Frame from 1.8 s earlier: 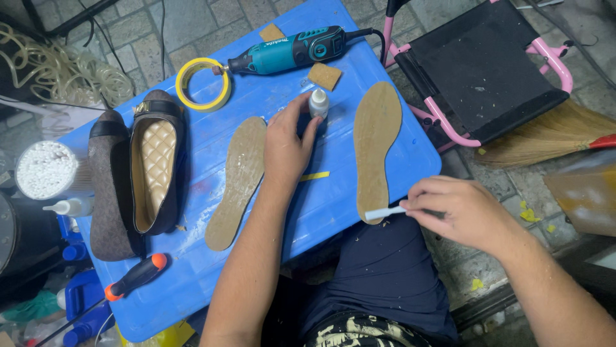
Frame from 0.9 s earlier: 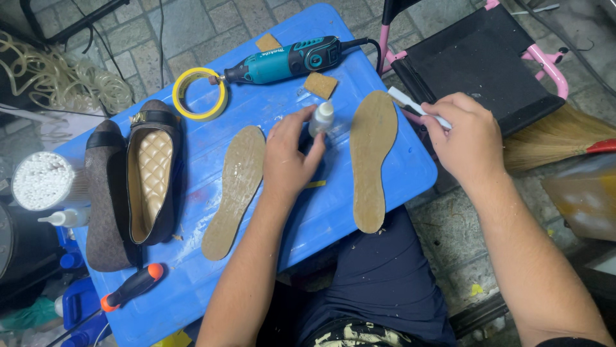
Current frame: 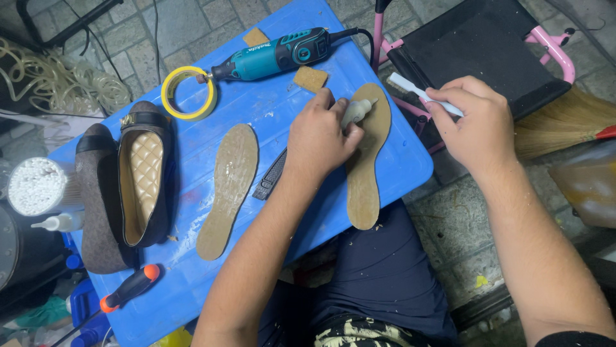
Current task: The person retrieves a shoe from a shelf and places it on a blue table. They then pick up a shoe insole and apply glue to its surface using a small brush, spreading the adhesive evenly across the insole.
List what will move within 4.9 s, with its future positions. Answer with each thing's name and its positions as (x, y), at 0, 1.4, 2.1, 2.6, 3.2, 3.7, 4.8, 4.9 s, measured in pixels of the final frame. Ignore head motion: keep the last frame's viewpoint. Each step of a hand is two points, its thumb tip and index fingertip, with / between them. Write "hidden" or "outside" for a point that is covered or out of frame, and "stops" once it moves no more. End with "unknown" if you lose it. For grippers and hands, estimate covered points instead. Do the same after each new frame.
white toothbrush: (426, 96) (394, 162) (400, 101) (405, 123) (405, 144) (399, 151) (392, 218) (391, 219)
small glue bottle: (352, 113) (316, 170) (304, 120) (309, 127) stops
left hand: (353, 127)/(345, 103) (314, 185)/(311, 157) (311, 136)/(292, 116) (314, 140)/(296, 120) (316, 140)/(297, 120) (315, 140)/(296, 120) (314, 140)/(297, 115) (314, 140)/(297, 115)
right hand: (430, 104)/(431, 95) (402, 169)/(399, 160) (403, 105)/(406, 100) (408, 129)/(413, 122) (411, 151)/(414, 145) (405, 149)/(410, 144) (398, 219)/(399, 213) (397, 221)/(400, 216)

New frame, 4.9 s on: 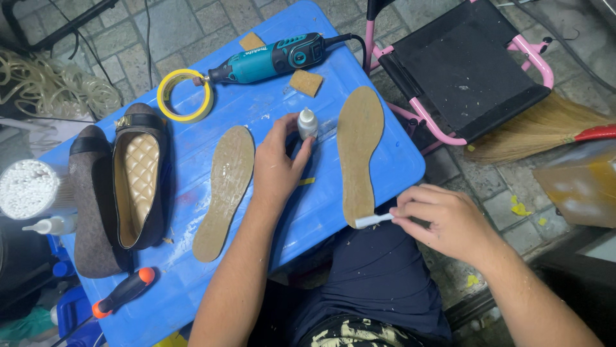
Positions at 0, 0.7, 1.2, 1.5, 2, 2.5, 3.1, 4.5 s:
white toothbrush: (391, 216) (402, 221) (396, 108) (394, 176) (390, 185) (399, 145) (483, 109) (366, 104)
tan insole: (358, 155) (358, 155) (358, 155) (358, 155) (366, 151) (378, 142) (458, 119) (464, 38)
left hand: (313, 140)/(296, 115) (313, 139)/(296, 113) (312, 141)/(296, 116) (311, 140)/(296, 114) (309, 141)/(292, 109) (309, 144)/(290, 110) (295, 143)/(277, 111) (221, 223)/(193, 188)
right hand: (396, 218)/(399, 213) (404, 226)/(406, 218) (396, 117)/(400, 108) (392, 181)/(400, 175) (364, 210)/(404, 169) (387, 173)/(405, 151) (465, 136)/(479, 130) (328, 153)/(335, 112)

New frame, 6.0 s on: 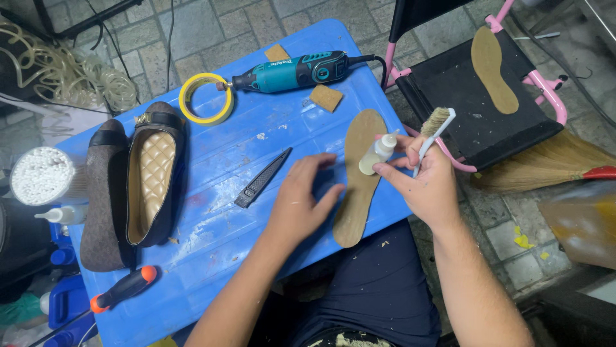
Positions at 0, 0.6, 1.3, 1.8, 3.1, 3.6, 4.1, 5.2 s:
white toothbrush: (431, 141) (459, 136) (462, 141) (458, 145) (424, 167) (407, 175) (388, 220) (379, 231)
small glue bottle: (377, 154) (341, 145) (345, 134) (343, 175) (320, 263) (332, 225) (310, 182) (308, 166)
left hand: (340, 190)/(332, 160) (339, 160)/(334, 137) (343, 153)/(336, 124) (341, 195)/(333, 168) (319, 282)/(310, 253) (329, 242)/(322, 219) (310, 194)/(296, 172) (314, 180)/(300, 157)
right hand: (380, 166)/(411, 162) (412, 156)/(438, 154) (420, 163)/(444, 165) (418, 169)/(443, 170) (398, 195)/(417, 195) (402, 195)/(410, 179) (398, 227)/(397, 215) (388, 235)/(387, 226)

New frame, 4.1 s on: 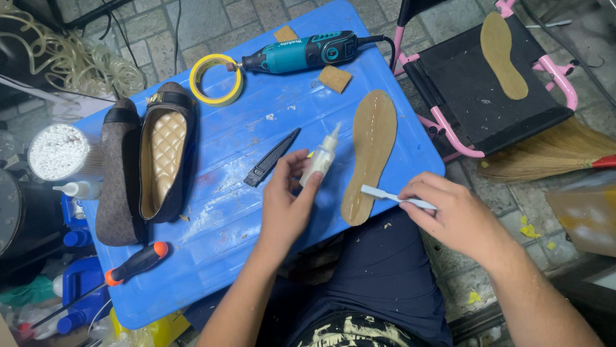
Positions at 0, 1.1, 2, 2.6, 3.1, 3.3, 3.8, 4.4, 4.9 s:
white toothbrush: (398, 200) (388, 210) (383, 222) (393, 213) (391, 212) (402, 188) (403, 156) (383, 186) (382, 217)
small glue bottle: (320, 163) (317, 147) stops
left hand: (319, 174)/(305, 153) (324, 161)/(309, 137) stops
right hand: (407, 206)/(406, 194) (397, 214)/(397, 205) (398, 226)/(395, 218) (402, 221)/(400, 213) (404, 222)/(401, 213) (407, 193)/(406, 185) (410, 168)/(409, 160) (394, 200)/(390, 189) (392, 220)/(392, 212)

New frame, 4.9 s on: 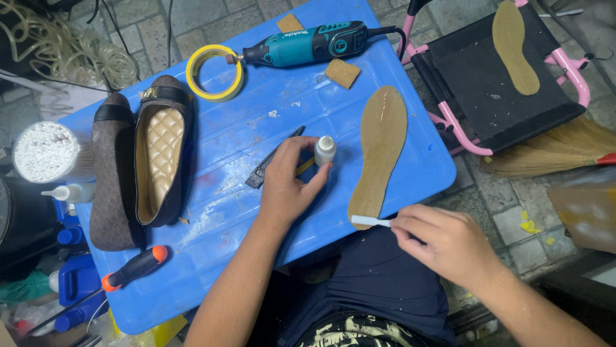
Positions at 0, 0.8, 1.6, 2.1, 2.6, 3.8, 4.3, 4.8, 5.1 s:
white toothbrush: (388, 224) (420, 120) (413, 118) (406, 102) (398, 124) (415, 155) (448, 131) (459, 125) (453, 116)
small glue bottle: (324, 150) (324, 150) (328, 153) (328, 154) (327, 154) (325, 154) (358, 122) (366, 121) (364, 151)
left hand: (330, 165)/(315, 143) (330, 164)/(316, 142) (333, 166)/(318, 143) (333, 168)/(318, 145) (333, 167)/(318, 144) (331, 167)/(317, 143) (360, 136)/(356, 105) (364, 136)/(359, 109) (361, 168)/(358, 138)
right hand: (399, 227)/(399, 218) (428, 131)/(427, 126) (420, 126)/(421, 121) (410, 113)/(412, 111) (404, 133)/(407, 126) (420, 164)/(423, 156) (456, 146)/(459, 133) (466, 138)/(469, 125) (459, 127)/(463, 117)

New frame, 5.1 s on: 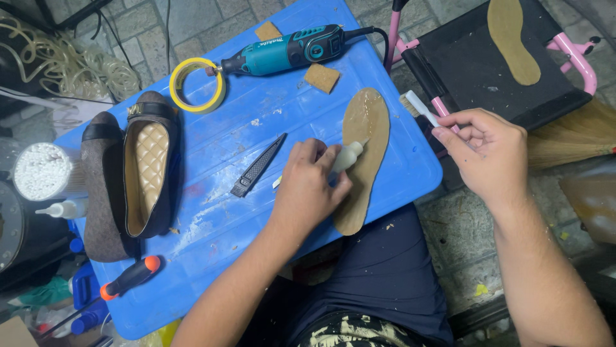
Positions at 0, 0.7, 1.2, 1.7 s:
white toothbrush: (431, 119) (392, 159) (402, 118) (406, 155)
small glue bottle: (345, 158) (324, 199) (304, 128) (305, 135)
left hand: (343, 175)/(338, 146) (323, 215)/(318, 186) (304, 144)/(296, 122) (306, 151)/(296, 128)
right hand: (438, 130)/(441, 119) (397, 166)/(396, 157) (407, 129)/(408, 124) (412, 165)/(412, 155)

